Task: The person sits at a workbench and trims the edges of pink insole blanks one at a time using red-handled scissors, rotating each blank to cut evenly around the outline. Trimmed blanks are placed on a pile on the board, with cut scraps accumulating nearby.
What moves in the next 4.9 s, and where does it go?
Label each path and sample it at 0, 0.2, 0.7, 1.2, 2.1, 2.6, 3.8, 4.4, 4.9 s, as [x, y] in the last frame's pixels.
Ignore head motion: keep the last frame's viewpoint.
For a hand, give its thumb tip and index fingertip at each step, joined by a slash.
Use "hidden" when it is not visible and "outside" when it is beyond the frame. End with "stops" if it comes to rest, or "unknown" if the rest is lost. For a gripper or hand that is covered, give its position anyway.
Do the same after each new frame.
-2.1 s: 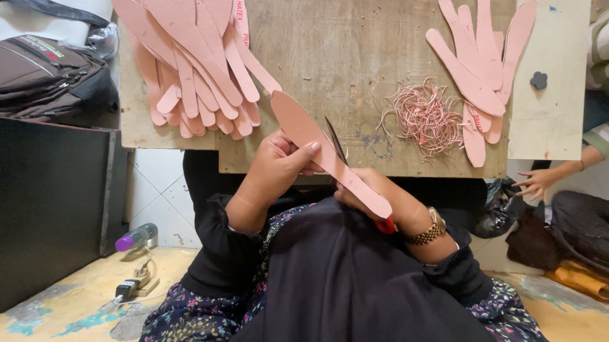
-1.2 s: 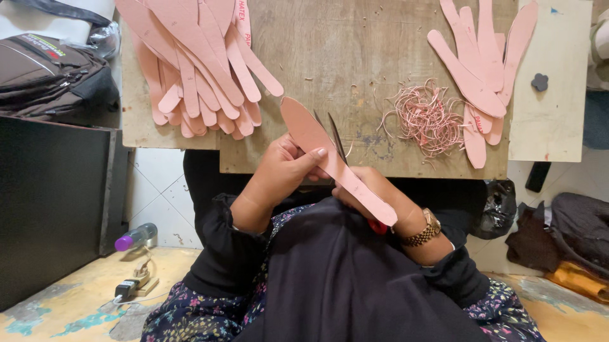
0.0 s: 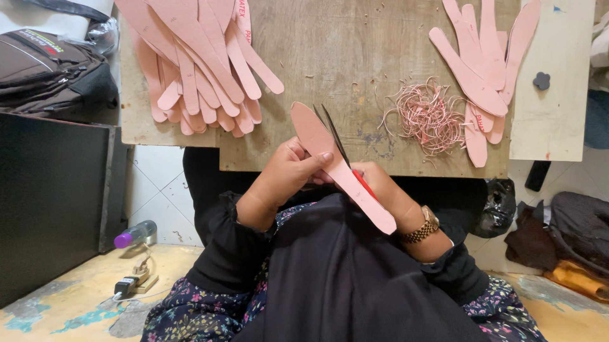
red-handled scissors: [346, 162] [353, 162] [389, 162] [541, 235] outside [477, 189] [475, 190] [515, 179] [475, 184]
pink insole blank: [335, 164] [344, 166] [357, 186] [416, 257] [471, 211] [399, 169] [386, 193] [385, 169] [389, 161]
left hand: [327, 154]/[329, 154] [335, 156]/[337, 155] [354, 170]/[358, 158] [418, 179]/[425, 181] [541, 205]/[545, 195] [450, 162]/[455, 161] [451, 175]/[462, 169] [451, 190]/[462, 183] [372, 155]/[376, 154]
right hand: [341, 183]/[336, 186] [345, 184]/[346, 192] [374, 179]/[366, 182] [482, 271]/[467, 259] [557, 202]/[536, 202] [458, 212]/[454, 203] [468, 202]/[452, 217] [478, 200]/[468, 190] [451, 211]/[451, 202]

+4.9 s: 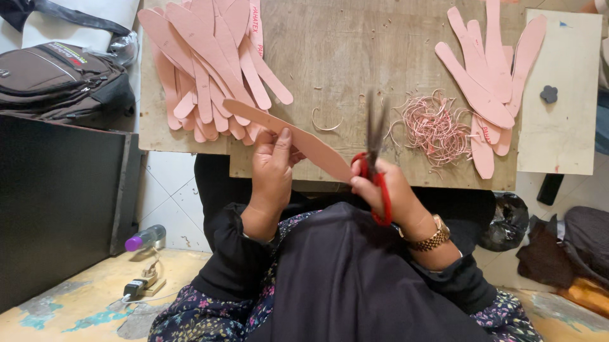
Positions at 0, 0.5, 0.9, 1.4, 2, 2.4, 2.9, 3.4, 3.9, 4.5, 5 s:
red-handled scissors: [371, 161] [335, 180] [334, 180] [335, 177] [334, 177] [351, 159] [395, 152] [504, 93] [528, 96] [566, 66] [441, 110]
pink insole blank: [293, 136] [304, 141] [305, 141] [307, 142] [306, 141] [289, 126] [250, 82] [217, 53] stops
pink insole blank: [474, 89] [474, 89] [474, 89] [474, 89] [474, 89] [474, 89] [474, 89] [474, 89] [483, 81] [458, 144] [359, 154]
left hand: [283, 132]/[289, 132] [302, 133]/[301, 127] [301, 130]/[299, 129] [302, 129]/[299, 127] [300, 128]/[300, 129] [288, 129]/[286, 116] [242, 99]/[243, 90] [217, 82]/[229, 73] [235, 106]/[242, 71] [392, 152]/[400, 146] [359, 175]/[364, 138]
right hand: [353, 181]/[354, 175] [331, 204]/[328, 195] [329, 195]/[329, 194] [333, 192]/[334, 194] [336, 191]/[338, 196] [340, 176]/[346, 182] [379, 163]/[383, 173] [492, 108]/[504, 114] [512, 108]/[533, 105] [496, 85]/[521, 83] [411, 122]/[423, 123]

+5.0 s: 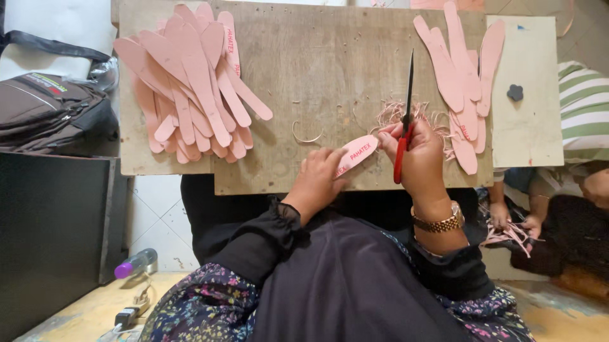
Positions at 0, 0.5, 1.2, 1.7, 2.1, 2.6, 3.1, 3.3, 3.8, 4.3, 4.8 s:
red-handled scissors: [406, 122] [384, 149] [359, 149] [333, 180] [334, 178] [358, 165] [336, 181] [337, 185] [336, 183] stops
pink insole blank: [338, 166] [318, 132] [241, 92] [244, 97] [245, 98] [285, 117] [294, 160] [303, 165] stops
left hand: [343, 184]/[343, 150] [311, 137]/[308, 124] [290, 135]/[292, 130] [300, 146]/[293, 133] [305, 150]/[298, 135] [320, 170]/[320, 163] [289, 154]/[294, 149] [301, 156]/[306, 150] [302, 156]/[304, 153] [300, 154]/[304, 150] [297, 153]/[305, 156]
right hand: [382, 134]/[393, 134] [360, 166]/[372, 168] [333, 171]/[341, 166] [322, 196]/[321, 187] [327, 197]/[320, 187] [335, 184]/[336, 179] [325, 208]/[316, 189] [319, 211]/[318, 198] [325, 203]/[326, 205] [325, 201]/[328, 208] [321, 204]/[319, 204]

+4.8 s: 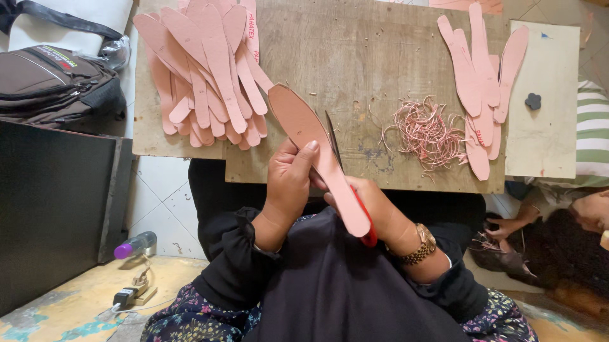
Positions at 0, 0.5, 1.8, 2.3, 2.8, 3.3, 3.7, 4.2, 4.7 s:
red-handled scissors: [344, 177] [345, 174] [348, 172] [350, 167] stops
pink insole blank: [322, 156] [322, 157] [330, 166] [335, 173] [333, 174] [339, 185] [338, 184] [340, 194] [339, 194]
left hand: [312, 146]/[319, 149] [312, 147]/[320, 149] [319, 154]/[324, 161] [328, 162]/[327, 168] [325, 163]/[326, 169] [333, 172]/[341, 175] [332, 171]/[338, 176] [335, 180]/[340, 183] [334, 180]/[339, 183]
right hand: [330, 198]/[328, 199] [334, 195]/[331, 200] [338, 190]/[332, 194] [338, 184]/[337, 192] [339, 186]/[336, 193] [344, 187]/[341, 188] [344, 183]/[339, 190] [345, 187]/[341, 186] [347, 184]/[344, 191]

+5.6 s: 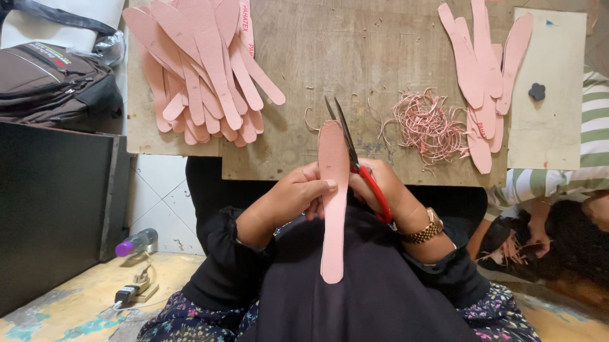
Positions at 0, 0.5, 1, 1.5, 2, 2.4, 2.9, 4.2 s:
red-handled scissors: [354, 160] [351, 159] [354, 155] [348, 150] [351, 147] [351, 147] [378, 135] [335, 164]
pink insole blank: [335, 197] [332, 197] [314, 186] [277, 153] [289, 165] [290, 166] [278, 143] [270, 82]
left hand: [332, 184]/[337, 187] [330, 184]/[336, 187] [314, 169]/[325, 165] [321, 140]/[328, 126] [325, 140]/[343, 149] [324, 140]/[343, 132] [329, 160]/[337, 158] [312, 136]/[313, 136]
right hand: [347, 176]/[349, 182] [348, 177]/[351, 189] [346, 171]/[356, 184] [338, 164]/[345, 180] [337, 162]/[339, 170] [340, 161]/[341, 173] [355, 153]/[350, 161] [322, 184]/[327, 186]

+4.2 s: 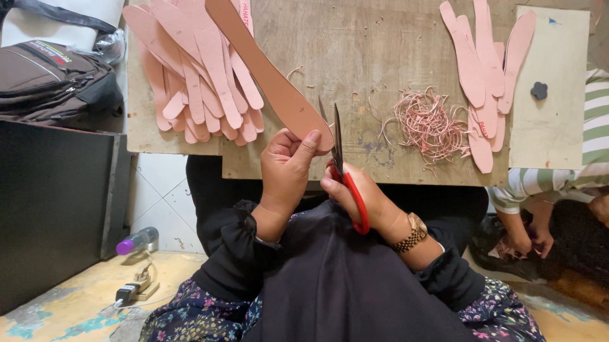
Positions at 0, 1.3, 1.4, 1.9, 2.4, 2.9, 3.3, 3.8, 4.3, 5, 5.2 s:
pink insole blank: [271, 81] [272, 82] [273, 82] [296, 88] [296, 88] [293, 89] [304, 94] [297, 106] [317, 126] stops
left hand: [313, 135]/[315, 135] [312, 136]/[313, 137] [312, 136]/[313, 137] [324, 147]/[326, 145] [322, 143]/[323, 143] [321, 143]/[324, 142] [328, 152]/[330, 149] [304, 129]/[308, 133] [318, 144]/[321, 138] stops
right hand: [323, 183]/[328, 186] [330, 178]/[340, 194] [329, 177]/[341, 195] [328, 185]/[336, 188] [333, 180]/[336, 189] [333, 179]/[337, 191] [332, 180]/[337, 185] [332, 183]/[338, 195] [332, 190]/[330, 185] [335, 182]/[335, 193] [336, 182]/[336, 193]

